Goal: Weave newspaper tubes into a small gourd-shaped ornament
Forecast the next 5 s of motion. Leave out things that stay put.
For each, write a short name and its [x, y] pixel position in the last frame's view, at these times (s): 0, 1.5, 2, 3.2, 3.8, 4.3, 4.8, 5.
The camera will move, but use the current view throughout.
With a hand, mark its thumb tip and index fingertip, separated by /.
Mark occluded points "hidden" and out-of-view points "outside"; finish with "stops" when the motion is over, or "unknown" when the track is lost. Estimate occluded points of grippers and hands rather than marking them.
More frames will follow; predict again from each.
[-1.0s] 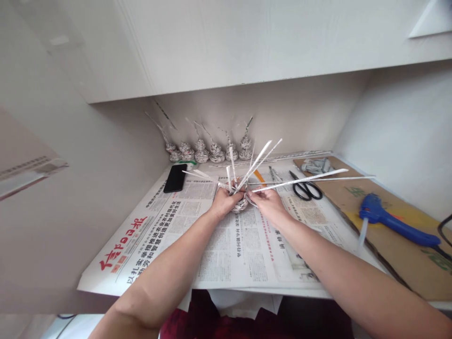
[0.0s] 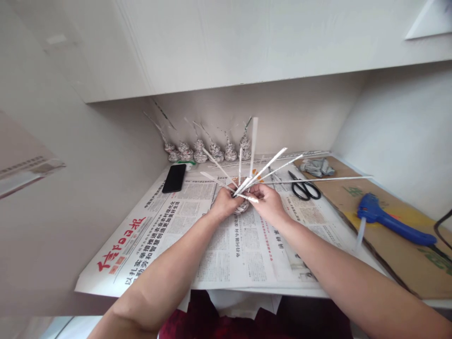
left hand: [247, 197]/[249, 190] [250, 199]/[248, 191] [253, 199]/[252, 192] [238, 187]/[238, 189] [239, 187]/[239, 189] [242, 186]/[239, 188] [242, 184]/[241, 188] [244, 188]/[245, 186]
right hand: [246, 194]/[248, 194] [248, 189]/[250, 190] [248, 188]/[249, 186] [241, 202]/[245, 197] [244, 198]/[241, 197] [245, 201]/[239, 201] [243, 203]/[240, 199] [243, 203]/[242, 199]

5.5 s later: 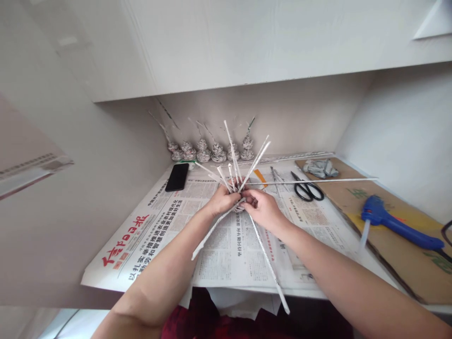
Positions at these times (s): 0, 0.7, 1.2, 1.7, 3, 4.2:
left hand: [241, 197]/[249, 183] [246, 195]/[246, 183] [252, 201]/[248, 184] [248, 189]/[248, 187] [247, 191]/[247, 188] [246, 186]/[245, 191]
right hand: [243, 203]/[241, 197] [246, 193]/[245, 197] [248, 189]/[244, 197] [240, 204]/[243, 196] [245, 199]/[242, 194] [243, 190]/[249, 197]

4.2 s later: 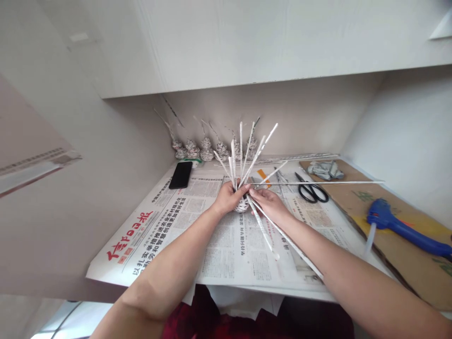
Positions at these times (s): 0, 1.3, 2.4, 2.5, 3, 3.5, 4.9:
left hand: [251, 186]/[249, 191] [251, 191]/[249, 191] [246, 184]/[245, 183] [246, 184]/[245, 183] [246, 184]/[246, 184] [241, 181]/[240, 182] [251, 201]/[249, 187]
right hand: [248, 189]/[253, 197] [242, 202]/[248, 198] [252, 202]/[251, 196] [255, 202]/[252, 196] [261, 201]/[254, 197] [246, 200]/[245, 197] [255, 197]/[251, 197]

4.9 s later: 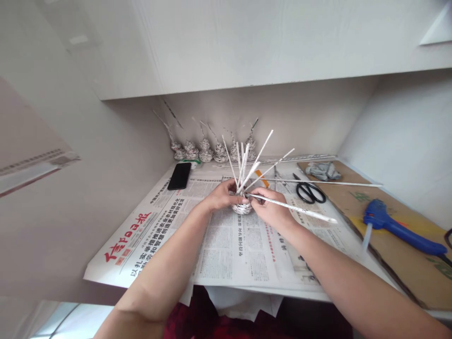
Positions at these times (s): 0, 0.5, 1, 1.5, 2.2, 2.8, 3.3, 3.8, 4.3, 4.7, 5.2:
left hand: [249, 202]/[247, 188] [245, 200]/[247, 186] [250, 203]/[248, 187] [250, 201]/[246, 187] [247, 201]/[250, 190] [250, 198]/[250, 192] [249, 195]/[246, 185] [250, 194]/[248, 190] [251, 193]/[249, 192] [253, 198]/[246, 197] [254, 197]/[246, 199]

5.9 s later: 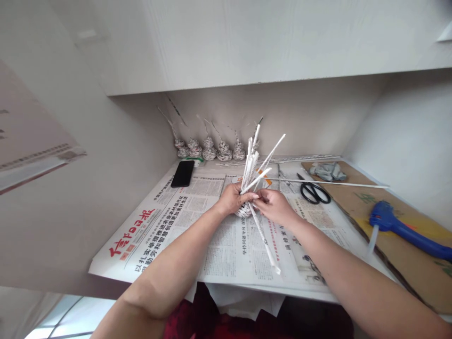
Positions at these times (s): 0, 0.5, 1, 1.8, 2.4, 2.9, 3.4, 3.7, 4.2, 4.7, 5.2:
left hand: [260, 196]/[251, 199] [260, 194]/[257, 197] [259, 194]/[257, 198] [256, 192]/[253, 195] [255, 190]/[252, 193] [252, 196]/[255, 195] [251, 199]/[254, 196] [251, 199]/[251, 200] [252, 199]/[253, 195] [247, 199]/[253, 198] [244, 197]/[249, 188]

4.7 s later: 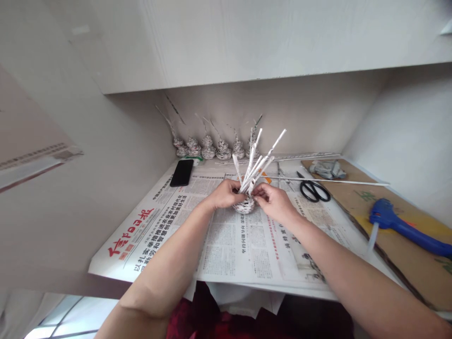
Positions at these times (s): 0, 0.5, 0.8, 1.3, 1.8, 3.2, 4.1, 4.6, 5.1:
left hand: [246, 198]/[252, 196] [243, 195]/[249, 186] [244, 196]/[248, 188] [249, 198]/[249, 193] [244, 194]/[248, 190] [250, 192]/[248, 191] [250, 191]/[251, 188] [253, 192]/[249, 191] [251, 193]/[246, 195]

